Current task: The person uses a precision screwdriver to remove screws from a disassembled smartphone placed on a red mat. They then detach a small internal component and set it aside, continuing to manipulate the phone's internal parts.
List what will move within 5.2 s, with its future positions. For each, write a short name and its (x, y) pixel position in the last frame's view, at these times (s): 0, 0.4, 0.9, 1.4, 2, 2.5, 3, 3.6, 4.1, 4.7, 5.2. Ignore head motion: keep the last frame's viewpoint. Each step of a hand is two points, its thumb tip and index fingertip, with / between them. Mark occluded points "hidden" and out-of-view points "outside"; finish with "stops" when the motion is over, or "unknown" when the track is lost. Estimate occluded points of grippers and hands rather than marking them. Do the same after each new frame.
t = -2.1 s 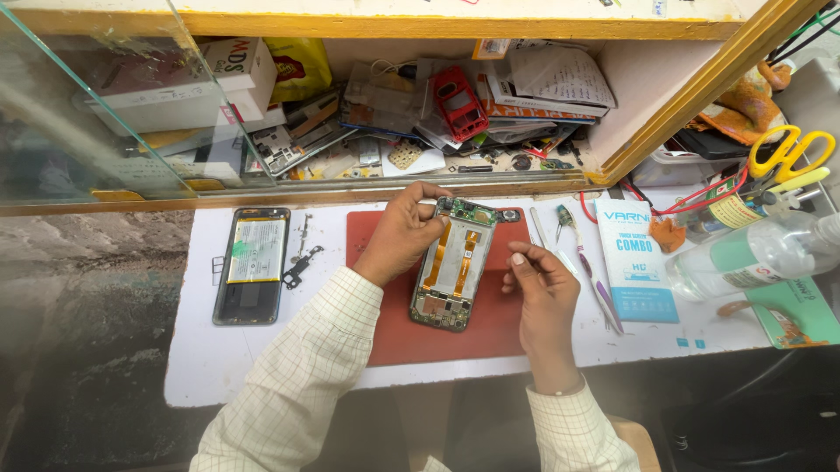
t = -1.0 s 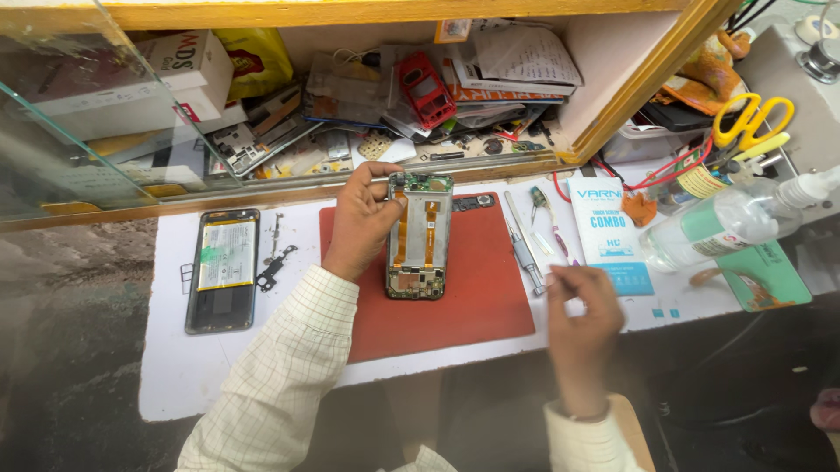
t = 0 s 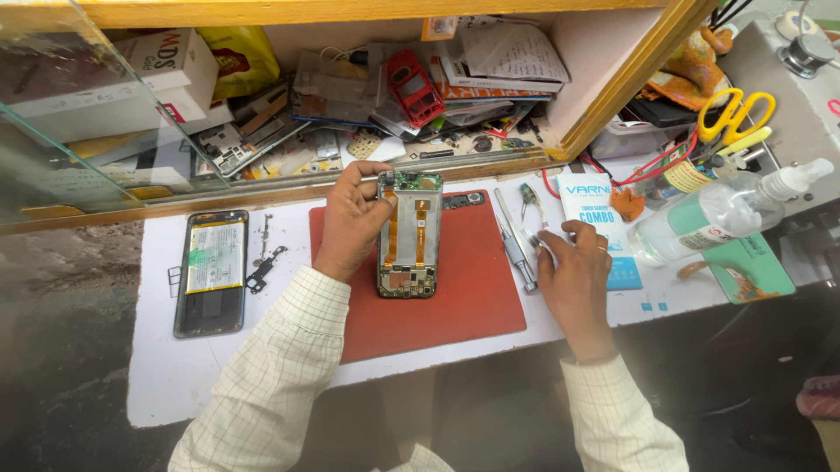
left hand: (392, 199)/(389, 170) (393, 199)/(391, 171) (393, 200)/(390, 171) (393, 199)/(391, 171) (395, 198)/(399, 171) (397, 198)/(401, 173) (403, 199)/(404, 175) stops
right hand: (544, 254)/(543, 236) (565, 305)/(557, 259) (559, 326)/(550, 292) (542, 320)/(542, 291) (558, 331)/(557, 315) (546, 225)/(553, 219) (501, 226)/(493, 216) (427, 205)/(415, 190) (422, 206)/(414, 188) (428, 198)/(418, 187) (414, 215)/(410, 192)

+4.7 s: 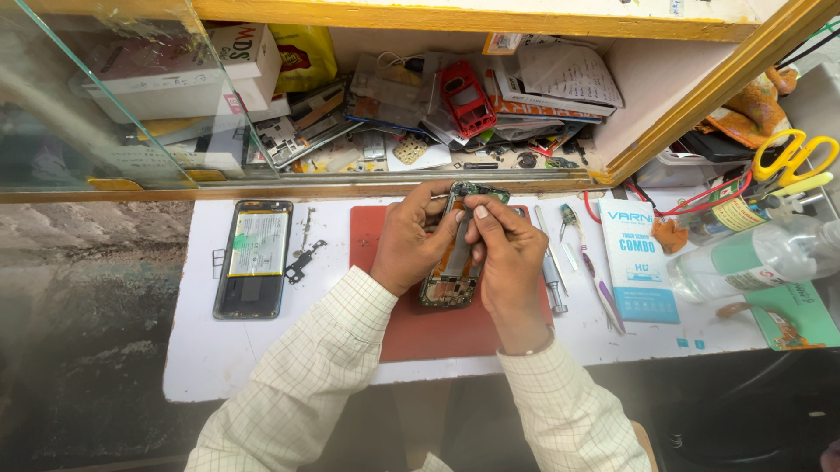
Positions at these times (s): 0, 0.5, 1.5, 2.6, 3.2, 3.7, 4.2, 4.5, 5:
left hand: (458, 214)/(457, 186) (457, 211)/(457, 188) (454, 209)/(452, 184) (445, 210)/(439, 182) (447, 211)/(443, 177) (448, 210)/(451, 175) stops
right hand: (479, 211)/(469, 199) (463, 226)/(462, 203) (473, 213)/(463, 202) (471, 223)/(460, 210) (497, 243)/(491, 227) (548, 297)/(543, 281) (542, 305)/(535, 290) (545, 302)/(541, 288) (681, 251)/(688, 238)

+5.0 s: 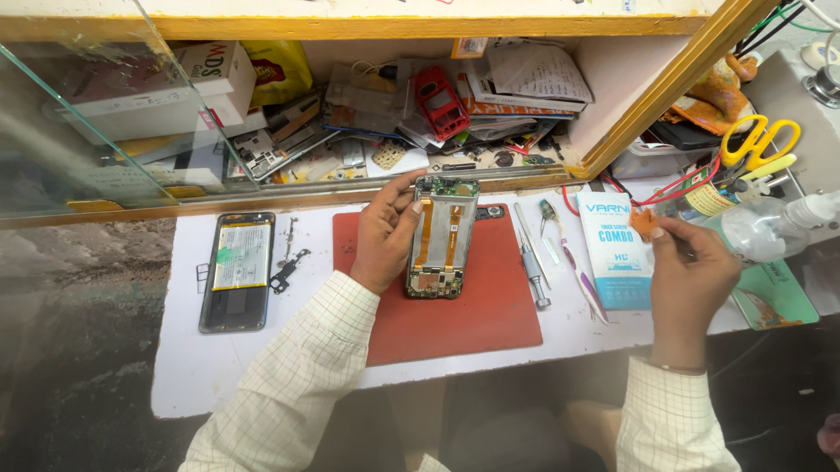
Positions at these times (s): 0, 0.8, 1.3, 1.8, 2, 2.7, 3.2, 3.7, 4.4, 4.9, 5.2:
purple and white toothbrush: (572, 260) (619, 220) outside outside outside (724, 343) (505, 365) (476, 222) (477, 221) (492, 219) (473, 217)
right hand: (651, 232)/(657, 220) (598, 178)/(618, 161) outside outside (832, 168)/(816, 161) (812, 258)/(801, 249) (509, 382)/(500, 370) (489, 237)/(469, 203) (485, 233)/(467, 200) (500, 229)/(483, 195) (487, 232)/(466, 198)

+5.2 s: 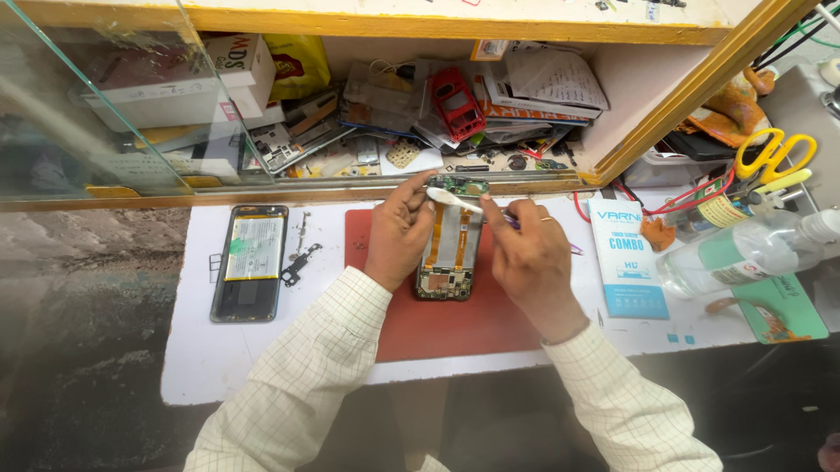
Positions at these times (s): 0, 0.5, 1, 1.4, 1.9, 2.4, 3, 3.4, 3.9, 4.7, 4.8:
opened smartphone with orange flex cables: (451, 240) (453, 238) (454, 239) (454, 238) (451, 237) (448, 237) (449, 235) (449, 234) (437, 222) stops
purple and white toothbrush: (503, 219) (504, 226) (522, 233) (601, 256) (594, 256) (587, 244) (587, 244) (584, 227) (596, 265) stops
tiny thin metal phone part: (600, 317) (600, 317) (600, 317) (600, 317) (600, 317) (600, 317) (600, 317) (600, 317) (600, 317) (590, 336) (589, 338)
left hand: (433, 204)/(438, 170) (434, 204)/(440, 168) (437, 205)/(442, 171) (434, 205)/(439, 171) (433, 204)/(436, 171) (440, 198)/(434, 174) (443, 200)/(437, 170) (444, 202)/(437, 170) (423, 188)/(416, 161) stops
right hand: (504, 234)/(485, 200) (504, 236)/(489, 203) (525, 245)/(512, 212) (600, 271)/(615, 248) (592, 271)/(602, 264) (550, 258)/(558, 244) (474, 209)/(473, 194) (575, 232)/(577, 218) (670, 330)/(674, 319) (609, 357)/(604, 325) (603, 361)/(600, 334)

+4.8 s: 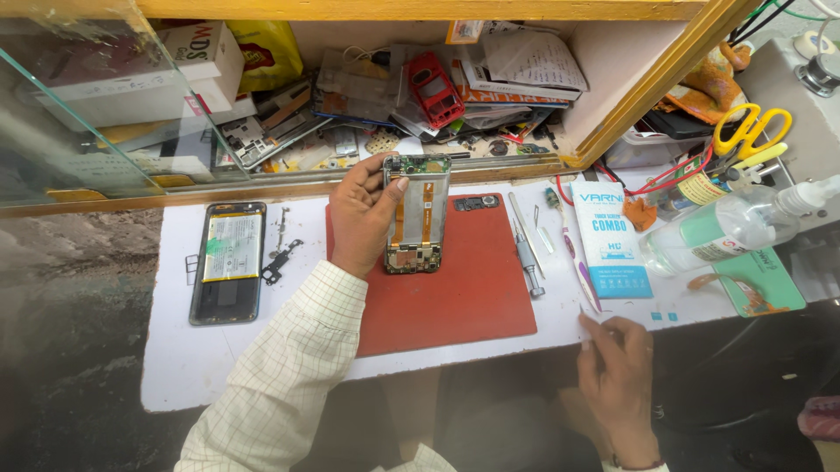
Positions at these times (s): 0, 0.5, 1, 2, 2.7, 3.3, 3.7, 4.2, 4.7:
tiny thin metal phone part: (571, 323) (566, 335) (466, 183) (417, 162) stops
left hand: (403, 181)/(395, 154) (410, 184)/(411, 175) (413, 194)/(404, 190) (416, 194)/(407, 190) stops
right hand: (586, 344)/(583, 317) (575, 348)/(575, 342) (478, 194)/(483, 181) (422, 167)/(421, 156) stops

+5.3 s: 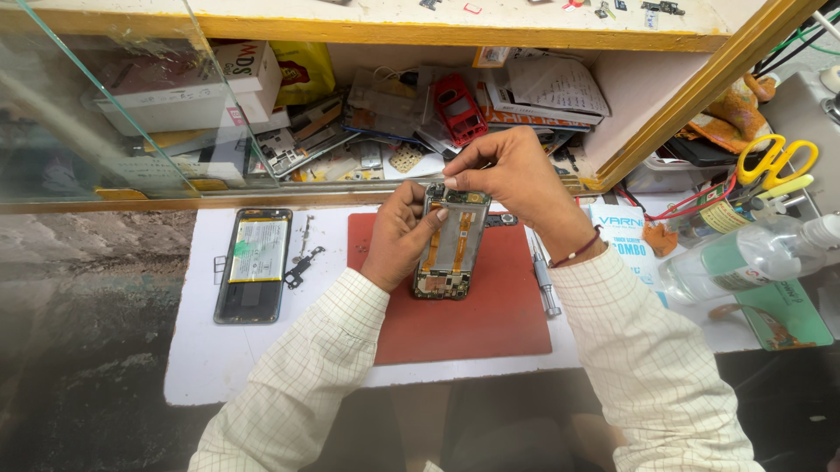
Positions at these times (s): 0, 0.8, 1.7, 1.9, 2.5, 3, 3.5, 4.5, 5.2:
tiny thin metal phone part: (444, 177) (445, 176) (445, 179) (442, 181) (442, 184) (439, 184) (516, 215) (475, 184) (462, 176)
right hand: (450, 181)/(448, 173) (452, 181)/(448, 171) (453, 183)/(451, 174) (450, 186)/(448, 177) (454, 189)/(450, 180) (447, 187)/(448, 178) (519, 221)/(519, 210) (481, 190)/(481, 179) (471, 187)/(470, 177)

